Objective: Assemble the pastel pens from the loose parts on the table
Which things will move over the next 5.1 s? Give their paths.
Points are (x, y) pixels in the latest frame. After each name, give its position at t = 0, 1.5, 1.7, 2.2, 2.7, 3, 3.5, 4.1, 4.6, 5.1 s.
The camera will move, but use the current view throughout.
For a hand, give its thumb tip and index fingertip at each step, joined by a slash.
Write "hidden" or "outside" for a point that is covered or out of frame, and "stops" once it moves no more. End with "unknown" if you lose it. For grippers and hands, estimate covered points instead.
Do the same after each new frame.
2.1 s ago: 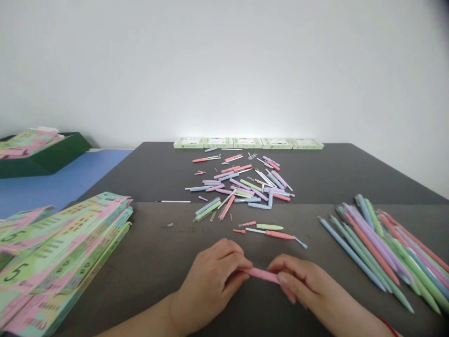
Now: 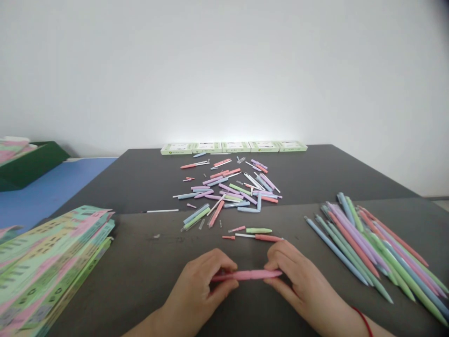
pink pen upper barrel: (232, 276) (233, 268) (228, 260) (227, 250) (198, 232) (195, 246) (201, 245) (220, 259) (217, 256) (220, 264)
pink tapered pen grip: (267, 274) hidden (271, 266) (266, 258) (269, 264) stops
small pink pen plunger: (239, 228) (239, 228) (239, 228) (239, 228) (239, 228) (239, 229) (234, 227) (246, 258) (248, 259) (278, 268)
small clear pen button cap: (231, 230) (231, 230) (231, 230) (231, 230) (231, 230) (231, 232) (228, 228) (234, 259) hidden hidden
left hand: (233, 279)/(237, 276) (232, 268)/(226, 267) (227, 258)/(221, 261) (223, 251)/(232, 252) (201, 242)/(206, 234) (206, 251)/(204, 262) (209, 243)/(209, 267) (225, 259)/(218, 270) (222, 257)/(213, 272) (226, 264)/(212, 280)

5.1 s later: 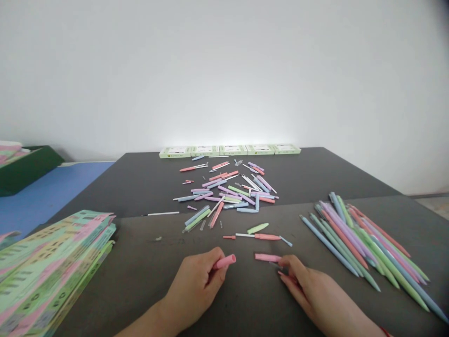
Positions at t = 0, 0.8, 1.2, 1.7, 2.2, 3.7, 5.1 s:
small pink pen plunger: (276, 265) hidden hidden hidden (246, 238) (241, 258) hidden
left hand: (227, 263)/(215, 279) (226, 266)/(217, 277) (227, 266)/(219, 277) (229, 267)/(229, 271) (228, 265)/(228, 270) (232, 268)/(230, 273) (238, 239)/(242, 237)
right hand: (286, 276)/(280, 272) outside unknown

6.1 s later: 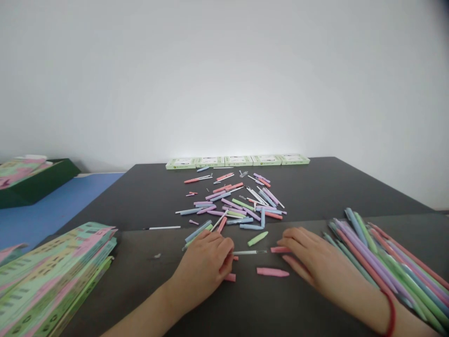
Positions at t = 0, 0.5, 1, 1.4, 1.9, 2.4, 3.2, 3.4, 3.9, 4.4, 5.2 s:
pink pen upper barrel: (229, 278) (229, 278) (229, 278) (229, 278) (223, 276) (216, 275) (217, 262) (218, 261) (214, 257) (235, 270) (245, 271)
pink tapered pen grip: (272, 272) (288, 256) (286, 265) (283, 260) (269, 275) (264, 276) (272, 268) (272, 267) (272, 267) (266, 272) (271, 276)
white ink refill: (247, 253) (244, 249) (248, 259) (245, 256) (248, 274) (242, 270) (245, 265) (246, 261) (246, 262) hidden hidden
left hand: (229, 254)/(230, 259) (226, 249)/(226, 256) (230, 257)/(228, 264) (228, 253)/(226, 261) (241, 272)/(241, 277) (220, 282)/(223, 266) (219, 263)/(218, 266) (220, 261)/(216, 265) (215, 259)/(214, 263) (234, 275)/(237, 275) (243, 275)/(246, 275)
right hand: (285, 258)/(280, 254) (291, 259)/(289, 264) (294, 264)/(287, 267) (292, 262)/(284, 266) (276, 277)/(269, 280) (268, 276)/(268, 286) (278, 272)/(274, 277) (279, 271)/(274, 275) (279, 270)/(274, 275) (266, 274)/(263, 280) (271, 272)/(276, 288)

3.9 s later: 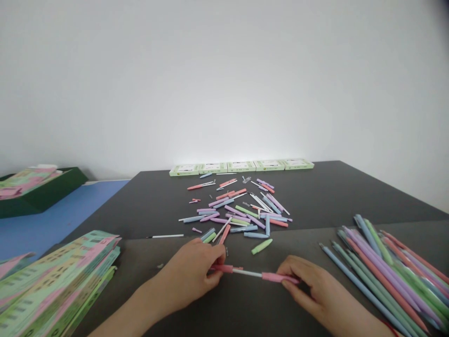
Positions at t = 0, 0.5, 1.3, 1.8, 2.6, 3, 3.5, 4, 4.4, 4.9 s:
pink pen upper barrel: (218, 268) (241, 282) (250, 283) (250, 279) (251, 276) (256, 281) (259, 283) (237, 272) (239, 279) (240, 279)
pink tapered pen grip: (279, 278) (273, 284) (278, 289) (278, 284) (275, 283) (278, 289) (282, 294) (269, 283) (271, 303) (276, 317)
left hand: (220, 270)/(218, 273) (239, 287)/(243, 287) (249, 287)/(252, 288) (248, 282)/(251, 282) (250, 278)/(252, 280) (251, 285)/(254, 285) (251, 287)/(259, 286) (243, 258)/(249, 251) (248, 269)/(253, 261) (245, 258)/(255, 258)
right hand: (287, 282)/(282, 288) (273, 286)/(270, 293) (279, 284)/(285, 302) (279, 281)/(287, 297) (276, 283)/(290, 306) (277, 283)/(279, 309) (279, 283)/(286, 313) (280, 290)/(278, 301) (273, 305)/(277, 330) (271, 314)/outside

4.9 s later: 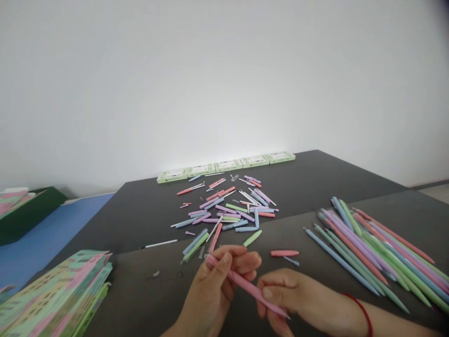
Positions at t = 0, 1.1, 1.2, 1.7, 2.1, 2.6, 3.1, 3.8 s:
pink pen upper barrel: (227, 271) (229, 274) (228, 271) (229, 275) (230, 274) (217, 280) (210, 277) (223, 263)
pink tapered pen grip: (267, 301) (270, 297) (265, 293) (267, 299) (260, 293) (248, 303) (248, 319) (250, 297)
left hand: (234, 253)/(243, 252) (232, 252)/(242, 250) (231, 251)/(241, 249) (233, 253)/(243, 252) (232, 252)/(243, 254) (213, 260)/(220, 281) (210, 258)/(214, 282) (217, 243)/(228, 254)
right hand: (260, 298)/(263, 319) (258, 288)/(265, 323) (257, 302)/(265, 307) (256, 300)/(260, 316) (257, 298)/(267, 315) (248, 310)/(251, 322) (250, 324)/(250, 335) (253, 312)/(251, 324)

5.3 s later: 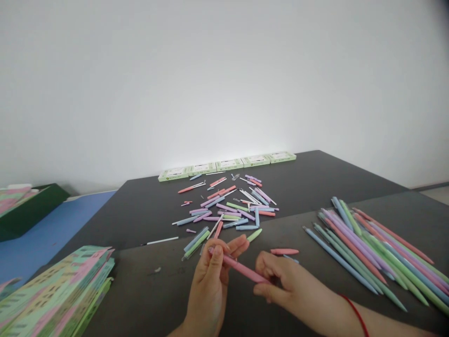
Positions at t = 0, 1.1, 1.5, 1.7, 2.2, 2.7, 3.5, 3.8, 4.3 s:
pink pen upper barrel: (229, 261) (222, 257) (222, 257) (222, 259) (212, 266) (216, 263) (280, 247) (302, 246) (289, 241)
pink tapered pen grip: (260, 279) (260, 278) (255, 278) (254, 282) (249, 290) (248, 292) (308, 260) (331, 265) hidden
left hand: (223, 244)/(229, 250) (212, 238)/(221, 246) (215, 241)/(224, 248) (217, 242)/(225, 251) (202, 240)/(218, 274) (209, 238)/(222, 268) (218, 242)/(240, 246) (222, 248)/(240, 251) (241, 266)/(246, 273)
right hand: (254, 293)/(261, 289) (260, 267)/(274, 309) (255, 279)/(262, 295) (254, 285)/(258, 302) (252, 301)/(260, 305) (246, 300)/(258, 314) (312, 264)/(320, 276) (335, 270)/(346, 283) (293, 261)/(285, 247)

